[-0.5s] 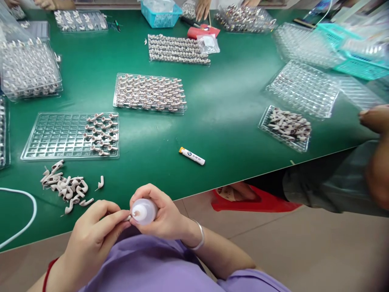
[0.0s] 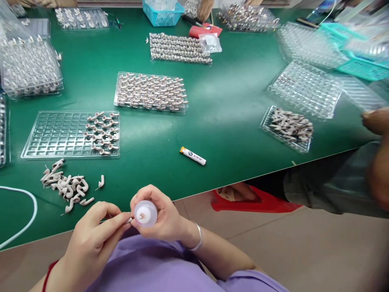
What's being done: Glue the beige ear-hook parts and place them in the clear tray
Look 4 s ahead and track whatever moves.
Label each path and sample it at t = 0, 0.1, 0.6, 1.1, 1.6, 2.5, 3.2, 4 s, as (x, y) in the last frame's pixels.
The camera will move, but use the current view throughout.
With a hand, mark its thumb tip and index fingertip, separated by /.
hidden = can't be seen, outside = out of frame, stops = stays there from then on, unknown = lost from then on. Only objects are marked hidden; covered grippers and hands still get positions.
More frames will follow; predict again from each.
translucent glue bottle: (145, 213) (145, 213) (145, 204) (142, 213) (142, 214) (146, 209) (126, 239) (125, 237)
beige ear-hook part: (130, 219) (130, 219) (111, 209) (104, 205) (105, 205) (107, 212) (114, 225) (116, 222)
left hand: (119, 221)/(131, 215) (119, 221)/(131, 214) (110, 214)/(115, 209) (106, 209)/(108, 205) (107, 209)/(108, 205) (106, 218)/(111, 211) (119, 228)/(124, 228) (120, 226)/(122, 223)
right hand: (133, 231)/(136, 206) (133, 231)/(136, 206) (134, 222)/(138, 194) (136, 223)/(136, 205) (136, 224)/(134, 205) (138, 220)/(139, 196) (129, 229)/(124, 228) (129, 227)/(124, 226)

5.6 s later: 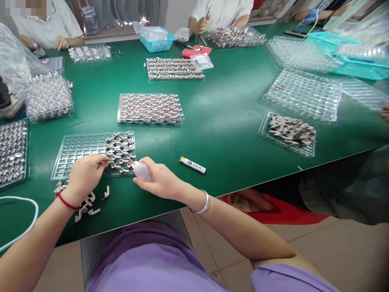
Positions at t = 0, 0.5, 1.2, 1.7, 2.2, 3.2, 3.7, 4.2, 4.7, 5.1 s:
translucent glue bottle: (142, 170) (141, 170) (139, 214) (140, 216) (143, 216) (141, 229) (142, 229) (134, 248) (131, 244) (130, 244)
beige ear-hook part: (107, 193) (107, 191) (123, 223) (123, 226) (111, 225) (110, 219) (110, 218) (117, 235) (120, 231) (120, 230)
left hand: (105, 162)/(109, 162) (113, 195)/(105, 194) (123, 228)/(128, 235) (123, 230)/(126, 247) (109, 233)/(112, 225) (108, 229)/(109, 220) (108, 229)/(110, 219) (120, 245)/(122, 239) (128, 239)/(128, 238) (127, 237)/(128, 236)
right hand: (135, 181)/(138, 171) (132, 181)/(134, 170) (129, 229)/(126, 211) (127, 233)/(128, 216) (139, 230)/(142, 207) (138, 241)/(135, 219) (140, 242)/(137, 219) (136, 241)/(129, 233) (136, 233)/(129, 234) (135, 232)/(131, 232)

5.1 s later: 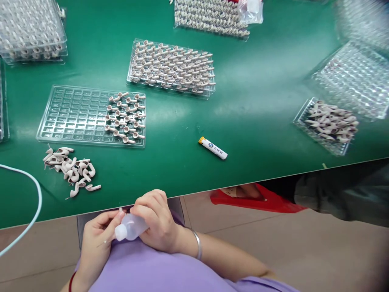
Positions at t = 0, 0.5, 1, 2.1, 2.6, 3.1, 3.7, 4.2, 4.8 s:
translucent glue bottle: (131, 226) (160, 204) (167, 184) (146, 189) (130, 168) (133, 167) (141, 166) (151, 178) (153, 183)
beige ear-hook part: (120, 211) (116, 216) (109, 136) stops
beige ear-hook part: hidden hidden hidden (124, 186) (113, 164) (115, 164) (121, 168) (126, 181) (127, 184)
left hand: (127, 216)/(126, 213) (118, 216)/(118, 211) (105, 136)/(108, 139) (123, 189)/(123, 192) (116, 176)/(119, 169) (113, 175)/(117, 166) (120, 175)/(121, 173) (127, 183)/(130, 182) (126, 190)/(131, 185)
right hand: (136, 213)/(133, 214) (139, 213)/(149, 197) (147, 192)/(159, 178) (130, 196)/(136, 181) (124, 178)/(125, 160) (121, 178)/(125, 157) (124, 179)/(130, 157) (130, 191)/(140, 171) (131, 194)/(141, 175)

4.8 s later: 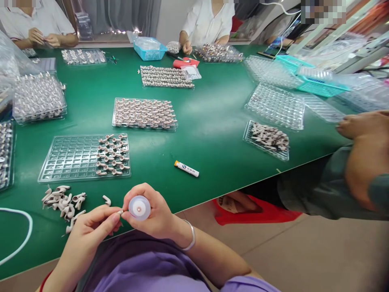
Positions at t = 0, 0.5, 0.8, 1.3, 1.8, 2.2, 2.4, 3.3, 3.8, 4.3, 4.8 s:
translucent glue bottle: (140, 208) (140, 203) (143, 222) (144, 230) (143, 230) (147, 224) (143, 241) (128, 261) (127, 262) (141, 255) (159, 213)
beige ear-hook part: (120, 212) (115, 218) (109, 222) (109, 220) (109, 220) (110, 223) (112, 244) (117, 240) (118, 239) (121, 246) (121, 230)
left hand: (119, 217)/(124, 213) (112, 225)/(118, 216) (105, 230)/(109, 220) (106, 229)/(110, 219) (106, 229)/(110, 219) (105, 233)/(110, 223) (113, 251)/(117, 242) (123, 244)/(123, 261) (124, 246)/(124, 257) (126, 252)/(127, 261) (124, 233)/(122, 232)
right hand: (123, 220)/(130, 202) (130, 221)/(134, 196) (140, 236)/(140, 214) (141, 239)/(136, 221) (140, 239)/(135, 221) (143, 238)/(142, 212) (138, 245)/(135, 225) (130, 248)/(124, 247) (129, 248)/(124, 248) (135, 248)/(132, 241) (146, 219)/(152, 207)

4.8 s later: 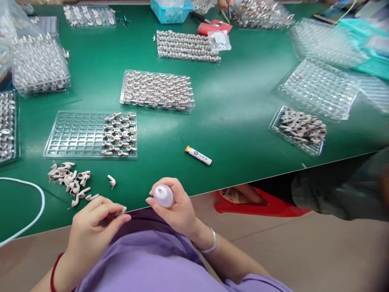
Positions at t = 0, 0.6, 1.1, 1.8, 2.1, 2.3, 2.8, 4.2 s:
translucent glue bottle: (163, 195) (163, 196) (162, 196) (148, 203) (145, 206) (145, 206) (148, 198) (154, 207)
beige ear-hook part: (123, 209) (97, 148) stops
beige ear-hook part: (112, 181) (112, 181) (112, 181) (129, 208) (128, 213) (128, 213) (114, 196) (113, 198)
left hand: (126, 211)/(124, 211) (92, 148)/(98, 150) (106, 166)/(103, 169) (131, 213)/(133, 220) (129, 215)/(129, 234) (131, 215)/(130, 233) (110, 204)/(113, 196) (109, 206)/(112, 199)
right hand: (149, 201)/(157, 189) (149, 199)/(156, 189) (149, 199)/(156, 189) (136, 212)/(141, 196) (133, 218)/(137, 200) (132, 219)/(137, 201) (143, 209)/(147, 189) (149, 217)/(150, 196)

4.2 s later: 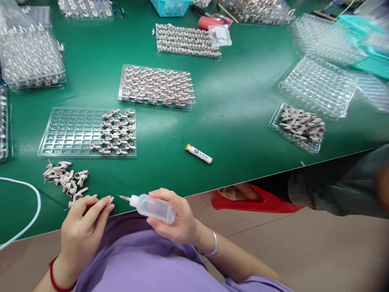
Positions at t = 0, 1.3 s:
translucent glue bottle: (153, 208) (130, 235)
beige ear-hook part: (111, 200) (119, 218)
left hand: (107, 208)/(110, 200) (122, 220)/(124, 224)
right hand: (148, 219)/(149, 197) (132, 224)/(125, 223)

